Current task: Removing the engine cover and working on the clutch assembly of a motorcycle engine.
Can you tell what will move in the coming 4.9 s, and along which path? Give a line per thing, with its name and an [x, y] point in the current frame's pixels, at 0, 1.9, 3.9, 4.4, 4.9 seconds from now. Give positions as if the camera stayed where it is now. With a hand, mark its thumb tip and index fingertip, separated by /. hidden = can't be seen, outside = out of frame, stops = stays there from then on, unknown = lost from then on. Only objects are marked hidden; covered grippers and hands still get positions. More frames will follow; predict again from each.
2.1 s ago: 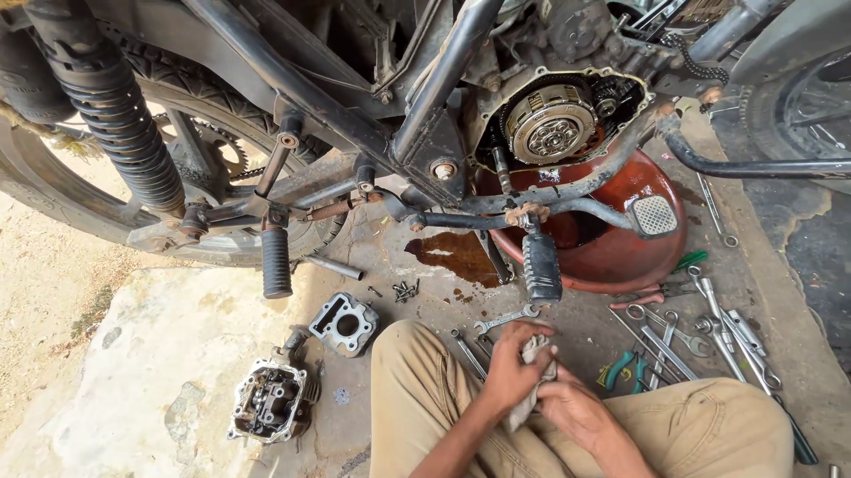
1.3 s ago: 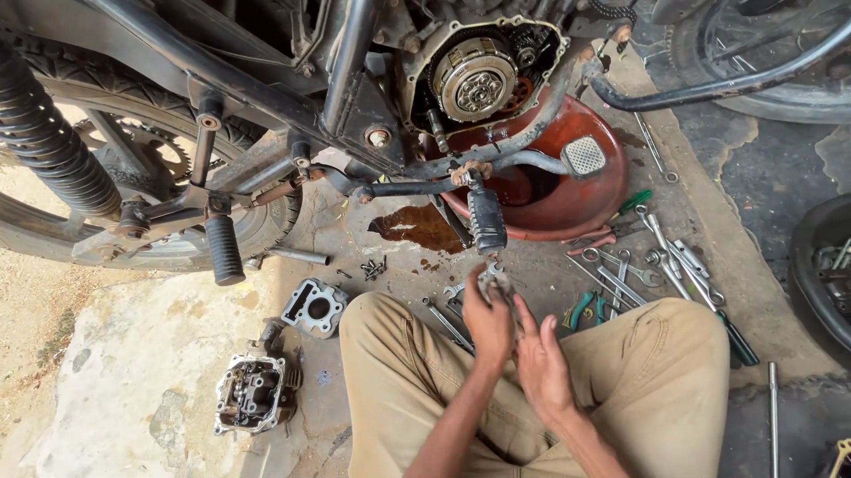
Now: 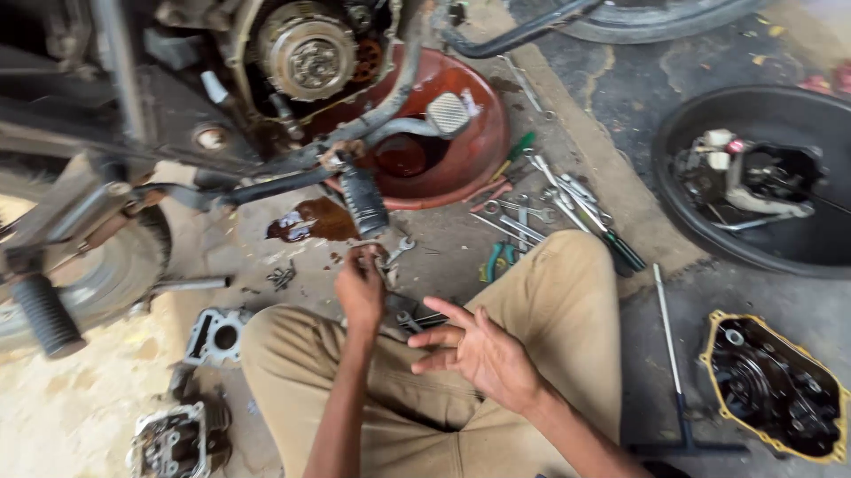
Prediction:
grey cloth rag: [380, 272] [307, 359] stops
blue T-handle socket wrench: [674, 372] [485, 255] [344, 220] [353, 225] [361, 232]
left hand: [370, 248]/[371, 252] [432, 202]/[427, 173] [524, 263]/[486, 302] [337, 205]/[354, 184] [378, 182]/[374, 161]
right hand: [486, 301]/[437, 289] [520, 326]/[499, 287] [429, 379]/[419, 332] [443, 308]/[431, 250] [421, 290]/[397, 268]

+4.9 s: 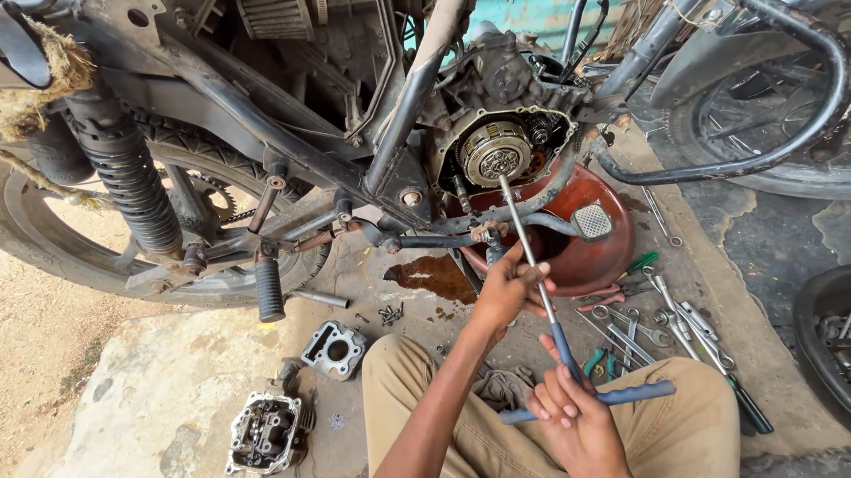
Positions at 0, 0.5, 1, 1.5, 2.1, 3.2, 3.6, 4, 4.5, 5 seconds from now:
blue T-handle socket wrench: [548, 305] [550, 304] [560, 306] [569, 288] [566, 295] [564, 279] [574, 293] [544, 309] [541, 303] [535, 310]
left hand: [545, 264]/[539, 244] [705, 393]/[638, 415] [557, 271]/[550, 245] [569, 262]/[558, 239] [733, 383]/[677, 391] [646, 342]/[671, 369] [518, 354]/[567, 413] [529, 280]/[528, 253] [534, 272]/[520, 246] [711, 407]/[642, 409]
right hand: [562, 367]/[541, 340] [563, 365]/[549, 342] [564, 373]/[566, 339] [595, 352]/[567, 329] [576, 354]/[560, 334] [575, 364]/[581, 328] [594, 361]/[597, 333] [562, 382]/[560, 345] [557, 365]/[535, 344] [558, 365]/[527, 347]

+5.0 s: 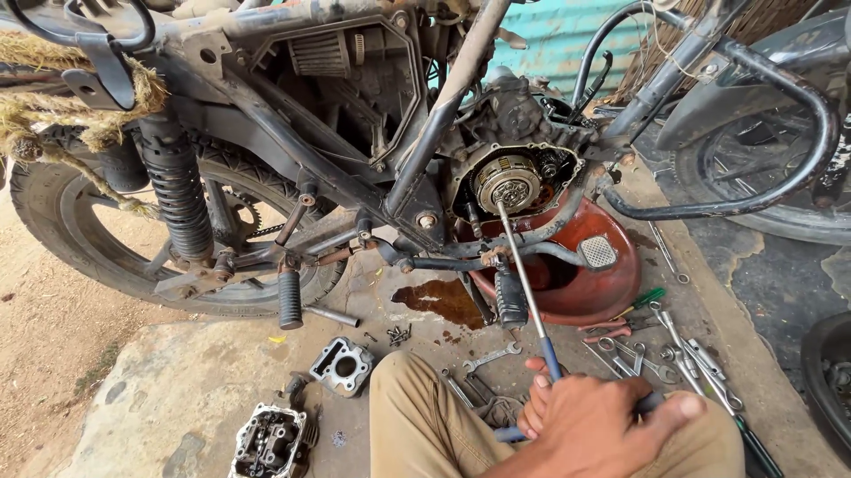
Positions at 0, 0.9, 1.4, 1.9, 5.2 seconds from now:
blue T-handle socket wrench: [537, 321] [547, 311] [541, 307] [543, 299] [541, 300]
left hand: [691, 410]/[633, 417] [545, 279]/[544, 264] [539, 277]/[536, 261] [567, 301]/[552, 283] [519, 240]/[534, 262]
right hand: [557, 375]/[530, 359] [555, 372]/[539, 342] [548, 370]/[530, 341] [560, 363]/[546, 347] [528, 469]/[534, 430]

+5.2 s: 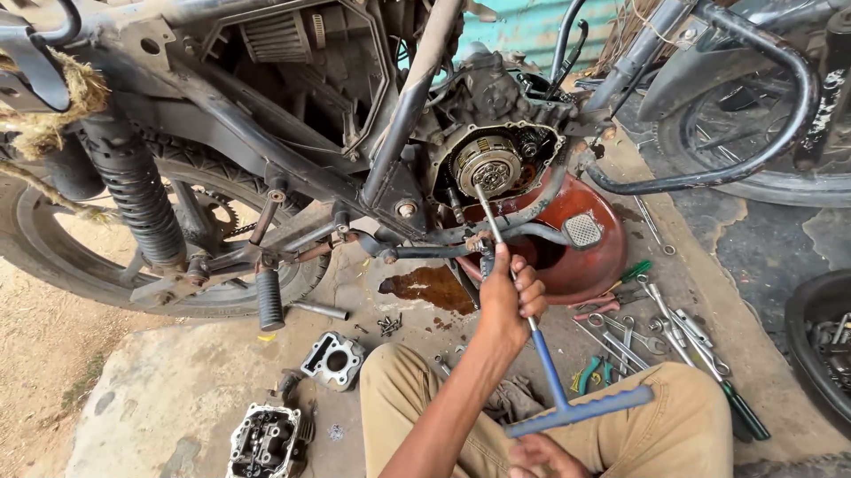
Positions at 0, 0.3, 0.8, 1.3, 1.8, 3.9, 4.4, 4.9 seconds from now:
blue T-handle socket wrench: [527, 308] [519, 304] [523, 304] [521, 307] [520, 302] [524, 305] [525, 305] [540, 332]
left hand: [500, 246]/[516, 269] [493, 240]/[509, 263] [525, 255]/[534, 280] [516, 254]/[522, 276] [528, 250]/[528, 273] [521, 250]/[518, 284] [505, 241]/[514, 267] [511, 266]/[531, 290]
right hand: [524, 477]/[528, 436] [531, 425]/[530, 381] [522, 416]/[519, 379] unknown

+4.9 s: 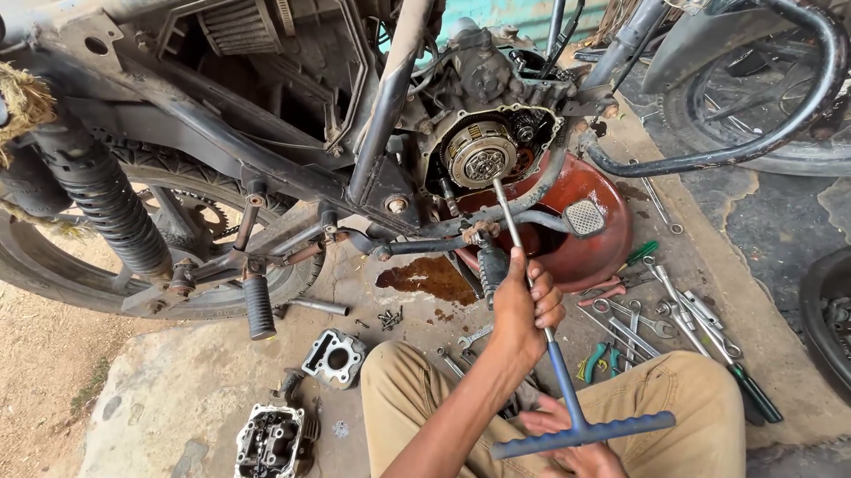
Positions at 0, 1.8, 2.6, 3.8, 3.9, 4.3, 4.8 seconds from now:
blue T-handle socket wrench: [543, 316] [529, 306] [528, 288] [531, 294] [536, 294] [527, 289] [528, 290]
left hand: [509, 250]/[530, 275] [523, 229]/[527, 256] [499, 228]/[518, 253] [529, 235]/[533, 261] [533, 235]/[535, 262] [526, 235]/[529, 260] [527, 231]/[528, 258]

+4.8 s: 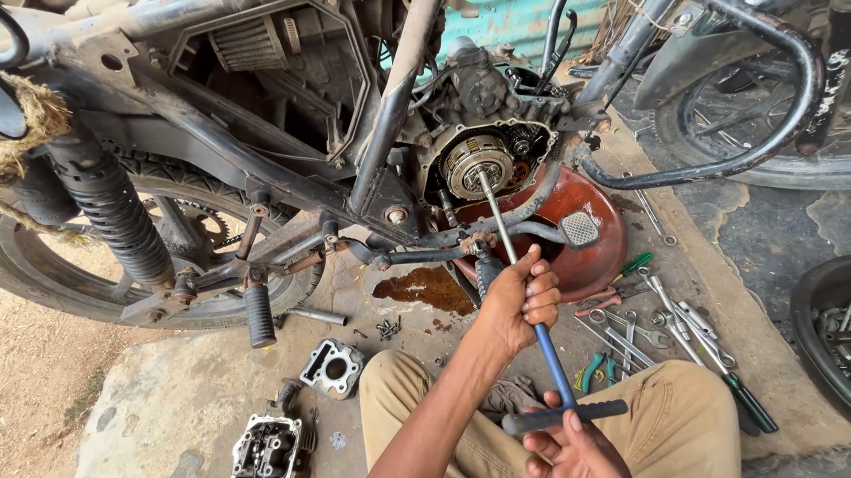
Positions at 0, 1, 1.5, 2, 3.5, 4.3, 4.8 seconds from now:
left hand: [532, 244]/[533, 271] [533, 237]/[538, 265] [537, 224]/[537, 255] [513, 223]/[514, 249] [501, 250]/[523, 270] [529, 241]/[538, 264] [535, 229]/[543, 249]
right hand: [576, 416]/[550, 398] [602, 408]/[639, 374] unknown

